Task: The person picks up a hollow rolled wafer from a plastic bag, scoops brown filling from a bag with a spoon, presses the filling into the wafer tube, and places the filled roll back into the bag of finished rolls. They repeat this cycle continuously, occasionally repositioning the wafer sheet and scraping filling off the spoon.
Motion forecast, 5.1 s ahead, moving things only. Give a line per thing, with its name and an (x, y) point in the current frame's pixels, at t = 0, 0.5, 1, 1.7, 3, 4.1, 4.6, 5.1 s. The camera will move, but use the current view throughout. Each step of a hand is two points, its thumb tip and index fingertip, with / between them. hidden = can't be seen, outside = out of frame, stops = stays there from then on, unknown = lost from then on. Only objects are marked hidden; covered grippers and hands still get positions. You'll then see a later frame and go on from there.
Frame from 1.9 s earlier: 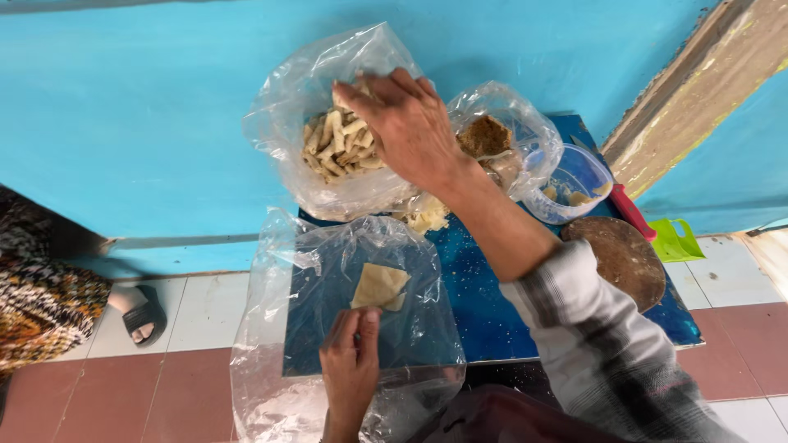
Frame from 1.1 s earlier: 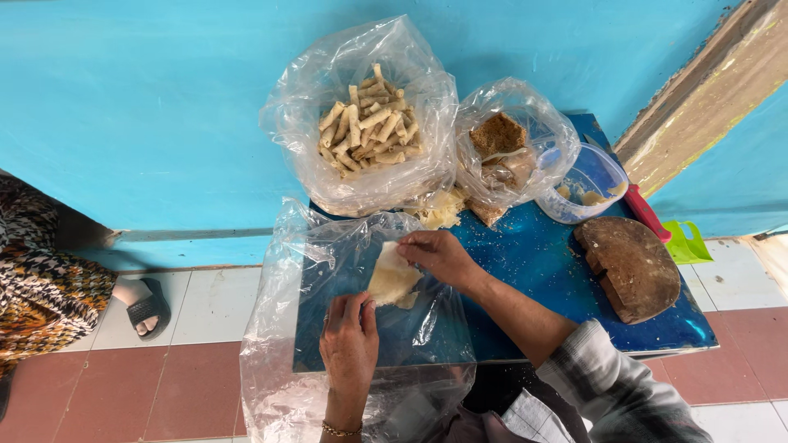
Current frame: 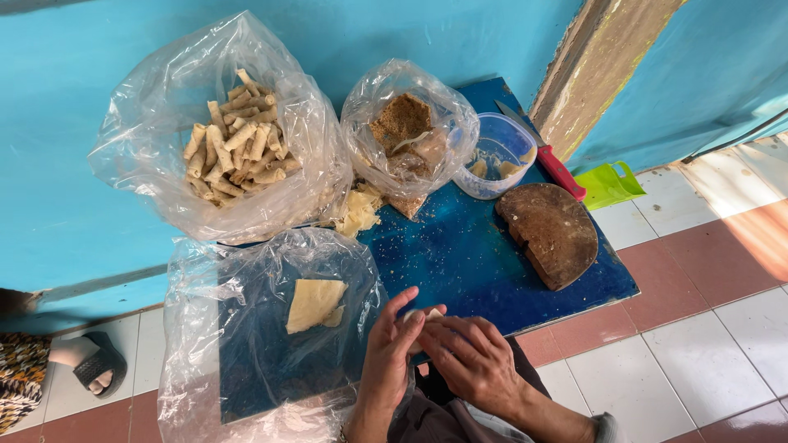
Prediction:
ragged-edged wafer wrapper: (425, 316) (434, 347) (435, 390) (441, 408) (441, 303) (447, 305) stops
left hand: (415, 311)/(420, 290) (420, 345)/(424, 331) (432, 389)/(427, 378) (441, 402)/(426, 396) (431, 288)/(433, 282) (429, 339)/(435, 318) (431, 349)/(437, 328) (430, 348)/(436, 325)
right hand: (439, 353)/(425, 333) (445, 358)/(447, 335) (457, 398)/(455, 384) (449, 425)/(446, 401) (458, 304)/(460, 296) (526, 159)/(499, 161) (531, 191)/(519, 189) (518, 195)/(508, 188)

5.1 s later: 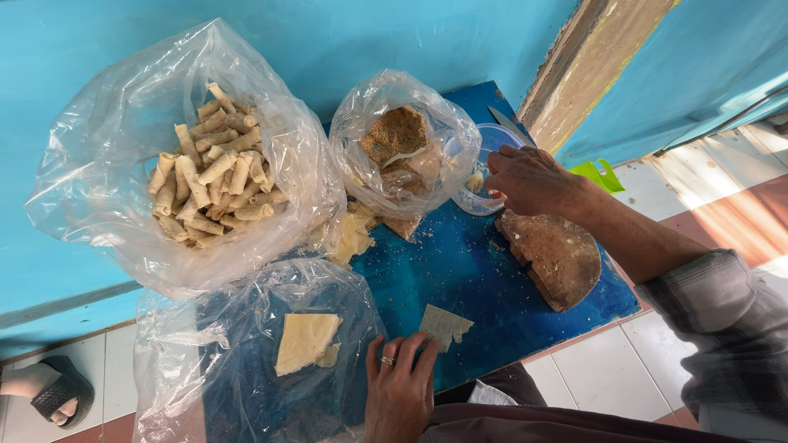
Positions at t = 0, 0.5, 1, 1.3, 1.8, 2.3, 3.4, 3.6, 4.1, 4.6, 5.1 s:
small pale spoon: (403, 156) (403, 156) (403, 156) (403, 156) (403, 156) (403, 156) (430, 170) (452, 261) (463, 317) stops
left hand: (427, 368)/(432, 343) (431, 364)/(433, 341) (433, 362)/(433, 343) (433, 362)/(432, 341) (432, 363)/(433, 343) (428, 361)/(432, 340) (430, 355)/(431, 337) (410, 349)/(410, 330) (428, 339)/(431, 321) (439, 334)/(433, 320) (431, 334)/(423, 328)
right hand: (508, 203)/(498, 196) (509, 238)/(483, 214) (465, 329)/(431, 314) (468, 312)/(435, 289) (474, 316)/(437, 300) (423, 160)/(410, 147) (464, 174)/(455, 171) (491, 257)/(478, 250) (482, 312)/(473, 302) (482, 313)/(471, 300) (487, 323)/(472, 302)

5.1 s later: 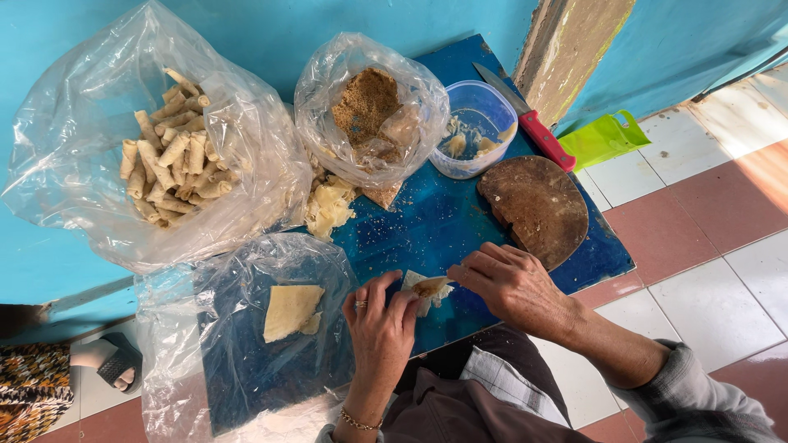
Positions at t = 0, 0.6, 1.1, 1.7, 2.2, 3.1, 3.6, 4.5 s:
small pale spoon: (438, 284) (433, 286) (440, 279) (442, 206) (417, 181) (374, 137) stops
left hand: (420, 304)/(411, 297) (421, 293)/(403, 287) (407, 304)/(400, 293) (423, 304)/(414, 288) (410, 314)/(402, 304) (412, 317)/(399, 310) (425, 321)/(414, 296) (414, 294)/(408, 295)
right hand: (469, 290)/(453, 270) (466, 295)/(446, 272) (472, 275)/(456, 261) (489, 193)/(474, 188) (393, 127)/(367, 91) (447, 294)/(449, 281) (439, 316)/(434, 290) (430, 297)/(423, 290)

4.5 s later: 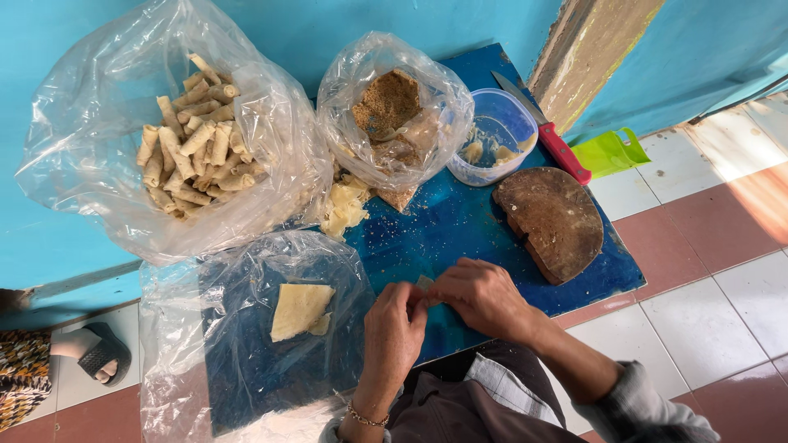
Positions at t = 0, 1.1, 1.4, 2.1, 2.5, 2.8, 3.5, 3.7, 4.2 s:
ragged-edged wafer wrapper: (426, 288) (422, 287) (427, 289) (422, 290) (424, 285) (421, 280) (307, 212) (186, 92) hidden
left hand: (422, 297)/(415, 298) (421, 300)/(417, 295) (419, 297)/(417, 290) (416, 298)/(416, 289) (419, 297)/(418, 284) (419, 293)/(414, 274) (320, 328)/(325, 323) (304, 339)/(310, 337) (294, 326)/(284, 315)
right hand: (439, 301)/(431, 294) (428, 296)/(427, 290) (432, 291)/(430, 277) (432, 298)/(427, 283) (433, 294)/(427, 275) (433, 284)/(425, 271) (336, 226)/(312, 204) (208, 87)/(154, 66) (321, 310)/(312, 297)

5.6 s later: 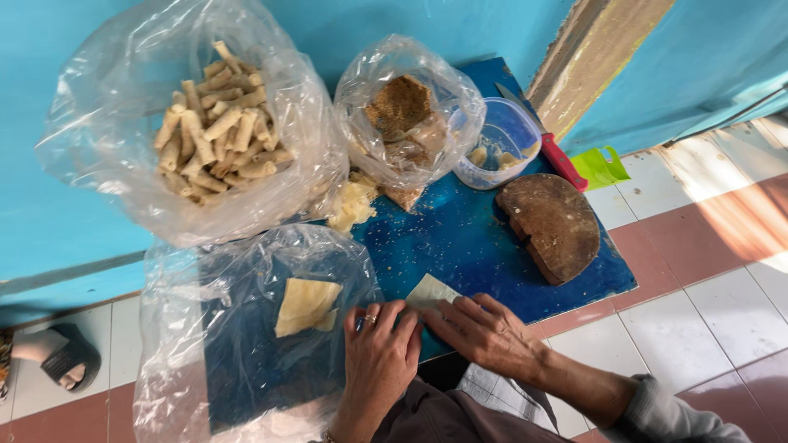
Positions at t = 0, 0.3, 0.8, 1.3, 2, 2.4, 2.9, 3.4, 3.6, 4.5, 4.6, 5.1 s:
left hand: (416, 324)/(412, 312) (417, 328)/(412, 315) (419, 330)/(415, 313) (418, 329)/(414, 315) (419, 327)/(415, 312) (421, 329)/(416, 314) (420, 328)/(418, 314) (419, 328)/(416, 315) (419, 328)/(416, 315) (419, 330)/(416, 317) (418, 330)/(415, 317) (427, 338)/(416, 320)
right hand: (454, 338)/(429, 315) (491, 212)/(493, 178) (498, 191)/(488, 178) (491, 190)/(491, 185) (511, 181)/(505, 173) (518, 172)/(515, 166) (508, 180)/(506, 171) (527, 155)/(531, 148) (526, 174)/(524, 165) (508, 183)/(508, 176) (518, 179)/(509, 169) (463, 302)/(433, 283)

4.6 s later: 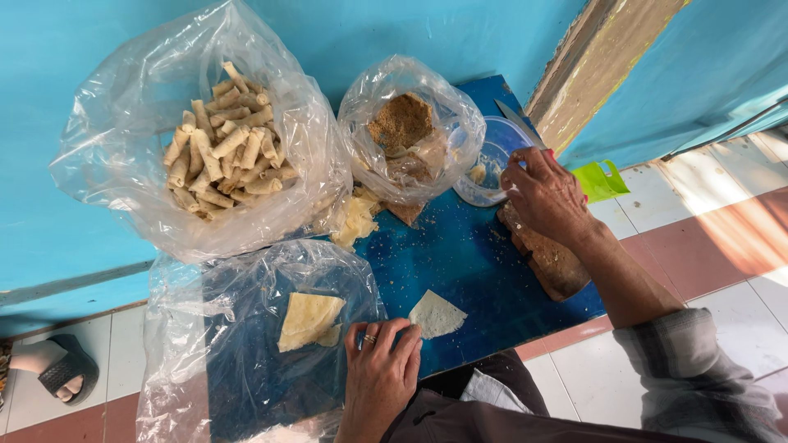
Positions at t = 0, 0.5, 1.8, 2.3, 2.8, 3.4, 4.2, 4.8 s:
small pale spoon: (404, 155) (404, 155) (408, 153) (394, 138) (421, 145) (442, 298) (448, 308) (449, 306)
left hand: (418, 344)/(416, 332) (428, 353)/(417, 335) (424, 349)/(416, 335) (425, 351)/(419, 338) (420, 351)/(415, 334) (412, 328)/(411, 309) (421, 331)/(420, 319) (422, 337)/(425, 323)
right hand: (517, 194)/(509, 185) (464, 317)/(433, 297) (418, 158)/(419, 141) (400, 133)/(397, 134) (445, 142)/(439, 136) (483, 290)/(469, 289) (490, 309)/(475, 297) (493, 306)/(480, 296)

